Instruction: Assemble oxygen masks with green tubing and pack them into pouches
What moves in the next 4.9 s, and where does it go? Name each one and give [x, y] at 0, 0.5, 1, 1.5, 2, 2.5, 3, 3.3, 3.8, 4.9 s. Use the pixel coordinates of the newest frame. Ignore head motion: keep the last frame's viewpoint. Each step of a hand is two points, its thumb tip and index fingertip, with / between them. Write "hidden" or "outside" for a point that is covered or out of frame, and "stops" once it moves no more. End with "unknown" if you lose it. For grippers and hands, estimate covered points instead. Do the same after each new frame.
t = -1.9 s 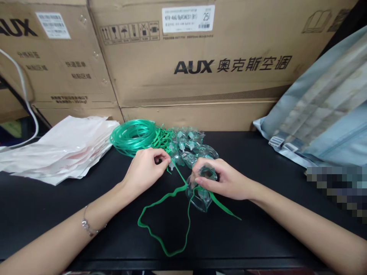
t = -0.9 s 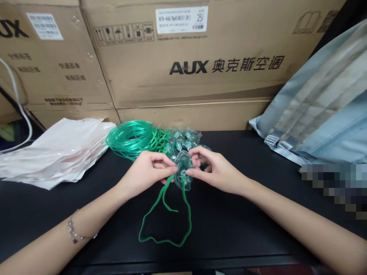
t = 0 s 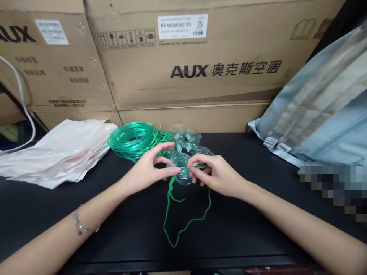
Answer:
clear oxygen mask with green strap: [183, 169] [179, 175] [181, 178] [187, 184] [189, 179] stops
left hand: [180, 171]/[177, 147] [173, 183]/[176, 169] [170, 181]/[177, 178] [167, 177]/[180, 168] [167, 176]/[178, 170] [154, 206]/[161, 174] [162, 213]/[169, 178] [162, 212]/[169, 178] [160, 209]/[170, 176] [160, 208]/[169, 176]
right hand: [194, 171]/[188, 170] [189, 174]/[186, 173] [192, 181]/[191, 182] [196, 203]/[182, 187] [189, 192]/[186, 182] [218, 210]/[204, 176] [215, 212]/[198, 187] [213, 203]/[197, 187] [215, 201]/[198, 185] [214, 200]/[198, 186]

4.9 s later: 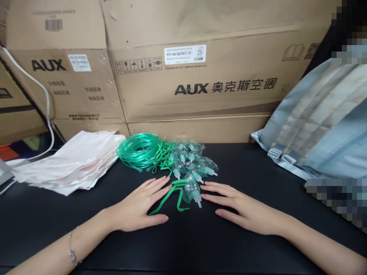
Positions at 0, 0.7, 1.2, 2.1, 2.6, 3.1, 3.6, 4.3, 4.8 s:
clear oxygen mask with green strap: [192, 189] [192, 189] [192, 189] [192, 189] [192, 189] [192, 189] [187, 187] [179, 184] [177, 181]
green oxygen tube: hidden hidden [143, 144] [173, 142] [185, 156] [260, 227] [243, 216] [248, 224] [248, 224]
left hand: [164, 218]/[173, 186] [145, 155]/[144, 152] [138, 141]/[134, 142] [157, 162]/[166, 161] [143, 140]/[148, 137] [197, 181]/[199, 166] [201, 186]/[205, 176] [186, 190]/[191, 182] [185, 168]/[189, 167]
right hand: [217, 212]/[201, 196] [226, 197]/[214, 195] [226, 193]/[214, 191] [192, 118]/[187, 120] [207, 121]/[200, 123] [242, 174]/[240, 181] [225, 150]/[213, 154] [210, 156]/[208, 168] [198, 174]/[209, 187]

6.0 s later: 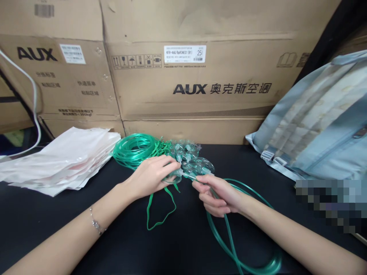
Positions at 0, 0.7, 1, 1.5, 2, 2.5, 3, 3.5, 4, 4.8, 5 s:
clear oxygen mask with green strap: [171, 176] [175, 178] [175, 181] [177, 181] [175, 172] [173, 164] [176, 170] [194, 162] [197, 179] [184, 161] [185, 156]
green oxygen tube: [242, 227] [244, 228] [244, 228] [244, 228] [243, 227] [250, 235] [238, 247] [228, 253] [209, 248] [191, 215] [193, 217]
left hand: [174, 175]/[179, 168] [177, 178]/[175, 174] [171, 183]/[175, 177] [174, 183]/[176, 179] [178, 183]/[183, 163] [172, 174]/[183, 163] [179, 176]/[181, 176] [201, 173]/[194, 162] [188, 200]/[184, 196] [171, 170]/[177, 166] [161, 167]/[176, 163]
right hand: [195, 177]/[209, 191] [193, 181]/[205, 194] [190, 183]/[204, 196] [191, 182]/[204, 195] [193, 168]/[192, 185] [239, 194]/[234, 181] [220, 187]/[208, 186] [208, 186]/[196, 186] [213, 191]/[213, 187] [197, 176]/[198, 178] [198, 175]/[199, 178]

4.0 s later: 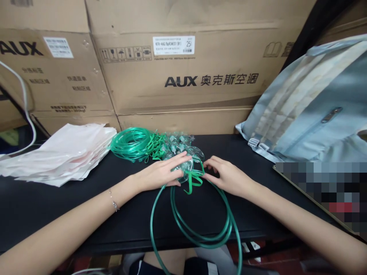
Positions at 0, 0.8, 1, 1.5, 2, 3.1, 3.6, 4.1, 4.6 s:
clear oxygen mask with green strap: [188, 164] [176, 149] [177, 146] [179, 143] [176, 136] stops
green oxygen tube: [198, 218] [184, 194] [185, 196] [181, 194] [182, 193] [184, 195] stops
left hand: [180, 182]/[177, 180] [165, 158]/[171, 154] [156, 156]/[169, 151] [166, 150]/[172, 151] [166, 142]/[163, 134] [177, 144]/[175, 145] [172, 144]/[170, 143] stops
right hand: [203, 174]/[203, 171] [189, 163]/[191, 165] [190, 162]/[191, 165] [187, 158]/[190, 143] [186, 146]/[188, 153] [184, 133]/[179, 132] [184, 151]/[183, 127] [180, 134]/[178, 134] [181, 137]/[181, 128]

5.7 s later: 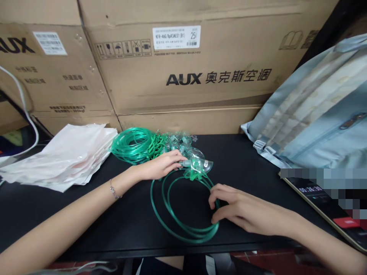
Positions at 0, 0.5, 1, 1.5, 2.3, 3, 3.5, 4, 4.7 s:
clear oxygen mask with green strap: [198, 165] [193, 175] [194, 168] [196, 171] [188, 174] [190, 176] [189, 173] stops
green oxygen tube: [186, 205] [183, 199] [181, 204] [183, 205] [177, 205] [179, 208] [180, 195] [183, 200] [193, 207]
left hand: [181, 165]/[191, 164] [178, 170]/[187, 169] [178, 166]/[185, 164] [179, 169]/[184, 166] [170, 176]/[175, 172] [171, 178]/[179, 172] [170, 178]/[176, 168] [164, 175]/[170, 168] [155, 202]/[166, 181]
right hand: [226, 212]/[214, 227] [219, 193]/[205, 197] [153, 202]/[159, 186] [162, 236]/[164, 217] [202, 235]/[192, 225] [206, 225]/[200, 206] [207, 209]/[197, 205] [212, 214]/[199, 197] [217, 205]/[208, 178]

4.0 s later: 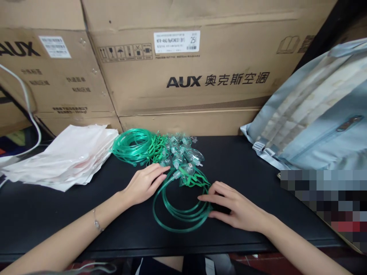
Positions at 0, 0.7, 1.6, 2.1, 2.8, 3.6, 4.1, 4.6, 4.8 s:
green oxygen tube: [182, 201] [192, 207] stops
white plastic pouch: [65, 150] [65, 150] [65, 150] [72, 149] [185, 139] [202, 116] [216, 121] [236, 143] [241, 147]
left hand: [163, 176]/[170, 169] [154, 203]/[165, 182] [134, 176]/[141, 173] [92, 144]/[94, 153] [151, 154]/[166, 146] [211, 152]/[207, 127] [194, 136]/[207, 127] [210, 151]/[199, 129] [182, 191]/[162, 179]
right hand: [210, 215]/[198, 198] [216, 206]/[207, 179] [220, 196]/[209, 180] [220, 192]/[212, 179] [211, 140]/[208, 136] [215, 135]/[212, 125] [216, 150]/[225, 131] [260, 149]/[234, 128] [260, 157]/[240, 138]

